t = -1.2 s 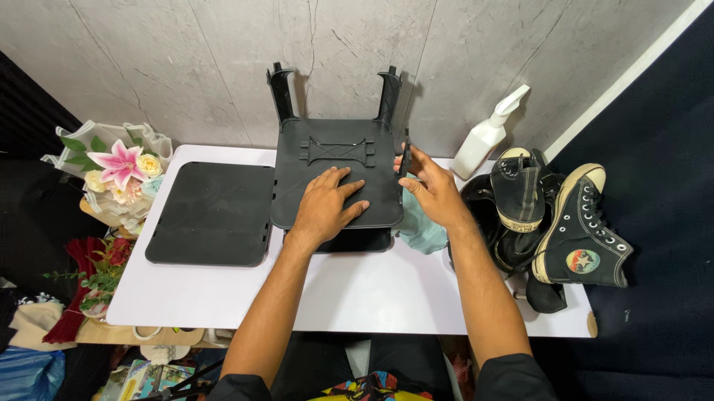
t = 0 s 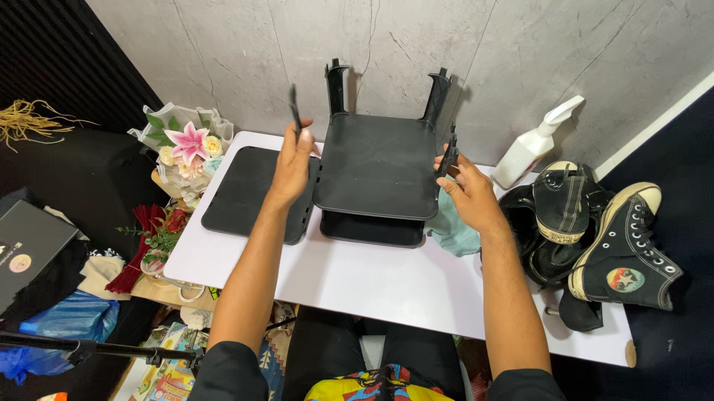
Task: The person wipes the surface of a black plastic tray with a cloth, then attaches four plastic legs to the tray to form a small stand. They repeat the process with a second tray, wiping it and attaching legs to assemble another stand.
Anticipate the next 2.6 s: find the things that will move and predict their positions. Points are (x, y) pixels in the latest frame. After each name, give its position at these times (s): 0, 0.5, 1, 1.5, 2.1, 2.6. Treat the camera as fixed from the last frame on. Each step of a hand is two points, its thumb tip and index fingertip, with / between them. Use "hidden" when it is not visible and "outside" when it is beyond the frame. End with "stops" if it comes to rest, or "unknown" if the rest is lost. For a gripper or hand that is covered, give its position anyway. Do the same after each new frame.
black plastic leg piece: (296, 115) (306, 130) (311, 134) stops
left hand: (307, 135)/(310, 124) (321, 149)/(324, 133) (328, 153)/(329, 136) (336, 131)/(325, 145) (325, 123)/(325, 150) (337, 138)/(327, 147)
right hand: (438, 180)/(446, 146) (439, 181)/(447, 146) (438, 180)/(446, 145) (428, 149)/(446, 158) (437, 144)/(447, 159) (427, 154)/(441, 150)

